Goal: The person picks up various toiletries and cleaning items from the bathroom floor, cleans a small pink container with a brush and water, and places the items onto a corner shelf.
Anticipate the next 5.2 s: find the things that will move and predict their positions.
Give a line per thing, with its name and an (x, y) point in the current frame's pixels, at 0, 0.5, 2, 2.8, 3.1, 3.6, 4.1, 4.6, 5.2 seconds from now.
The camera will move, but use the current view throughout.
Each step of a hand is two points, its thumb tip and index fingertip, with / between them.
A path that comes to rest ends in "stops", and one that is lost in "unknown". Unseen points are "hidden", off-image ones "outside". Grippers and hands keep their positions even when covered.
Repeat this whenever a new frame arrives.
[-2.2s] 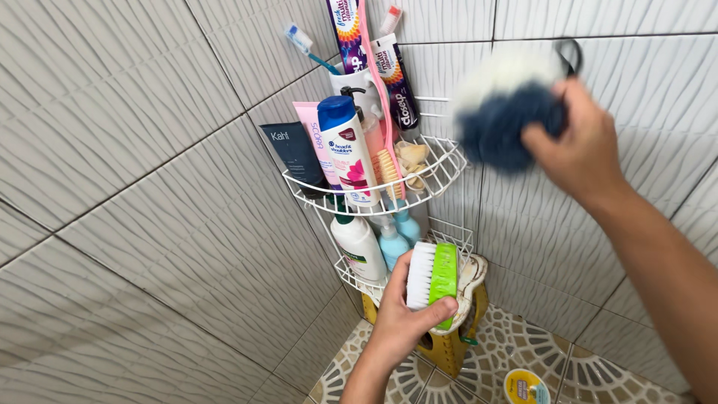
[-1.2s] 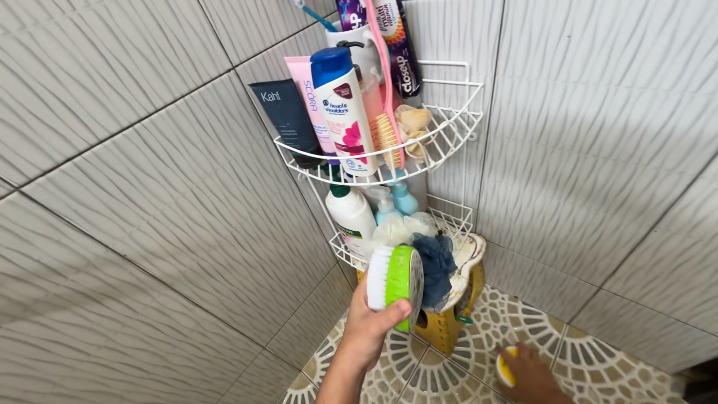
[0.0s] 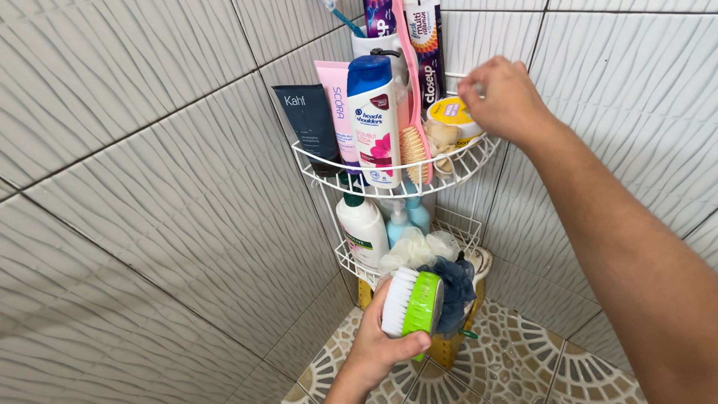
blue and white bath pouf: (438, 269) (438, 269) (491, 66) (458, 68) (458, 68) (458, 68) (458, 68) hidden hidden
green and white scrub brush: (413, 304) (412, 305) (435, 293) (431, 274) (433, 271) (440, 213) (447, 234) stops
left hand: (427, 339)/(419, 278) (424, 339)/(416, 278) (452, 320)/(434, 266) (447, 283)/(424, 260) (434, 271)/(420, 258) (420, 310)/(395, 291) (396, 337)/(385, 317) (426, 393)/(423, 372) outside
right hand: (458, 97)/(461, 90) (419, 95)/(432, 72) (482, 93)/(505, 63) (509, 155)/(520, 127) (440, 299)/(434, 242) (428, 230)/(451, 199) (460, 252)/(464, 235) outside/(483, 382) outside

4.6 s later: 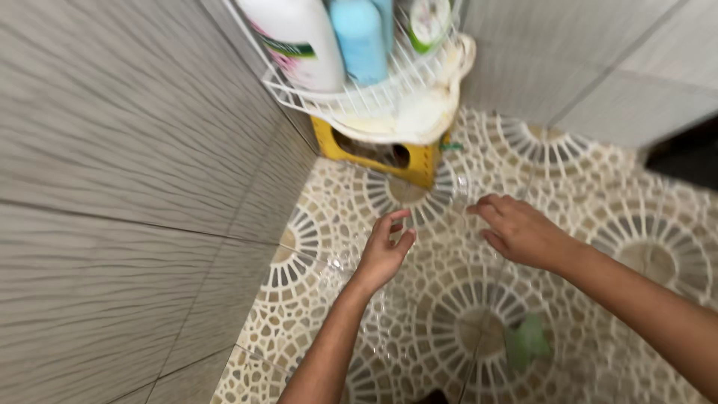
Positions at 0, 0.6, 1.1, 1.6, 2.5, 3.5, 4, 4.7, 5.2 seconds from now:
dark brown wooden brush: (432, 398) (412, 343) (399, 305) (450, 114) (425, 45) stops
green scouring pad: (526, 342) (513, 381) (469, 300) stops
light blue cloth: hidden hidden hidden hidden hidden outside outside (545, 202) (579, 138)
round green scalp brush: hidden hidden hidden hidden hidden hidden outside (516, 215) (401, 141)
left hand: (412, 233)/(407, 215) (421, 390)/(437, 376) (402, 319)/(422, 303) (423, 188)/(401, 142) (395, 204)/(381, 167) (517, 266)/(529, 234) (525, 279)/(538, 246) (524, 227)/(507, 187) (384, 138)/(364, 102)
right hand: (486, 235)/(472, 214) (520, 382)/(503, 359) (456, 292)/(460, 265) (452, 136)/(468, 106) (418, 98)/(425, 53) outside outside (546, 206)/(534, 185) (588, 143)/(588, 128)

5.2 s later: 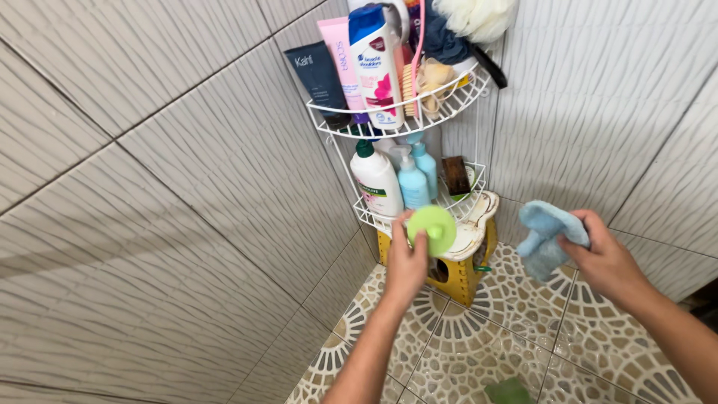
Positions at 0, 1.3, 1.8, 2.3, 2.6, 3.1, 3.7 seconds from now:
light blue cloth: (550, 236) (563, 81) (443, 31) (461, 36) (467, 38) (458, 30) (436, 0)
round green scalp brush: (432, 230) (454, 79) (449, 95) stops
left hand: (423, 228)/(412, 210) (439, 104)/(423, 54) (388, 221)/(387, 182) (322, 269)/(317, 233) (288, 298)/(281, 263) (265, 336)/(260, 297) (216, 392)/(196, 357)
right hand: (557, 239)/(559, 230) (572, 74)/(581, 72) (453, 50)/(446, 14) (460, 43)/(470, 9) (484, 41)/(488, 15) (447, 66)/(437, 37) (372, 51)/(344, 34)

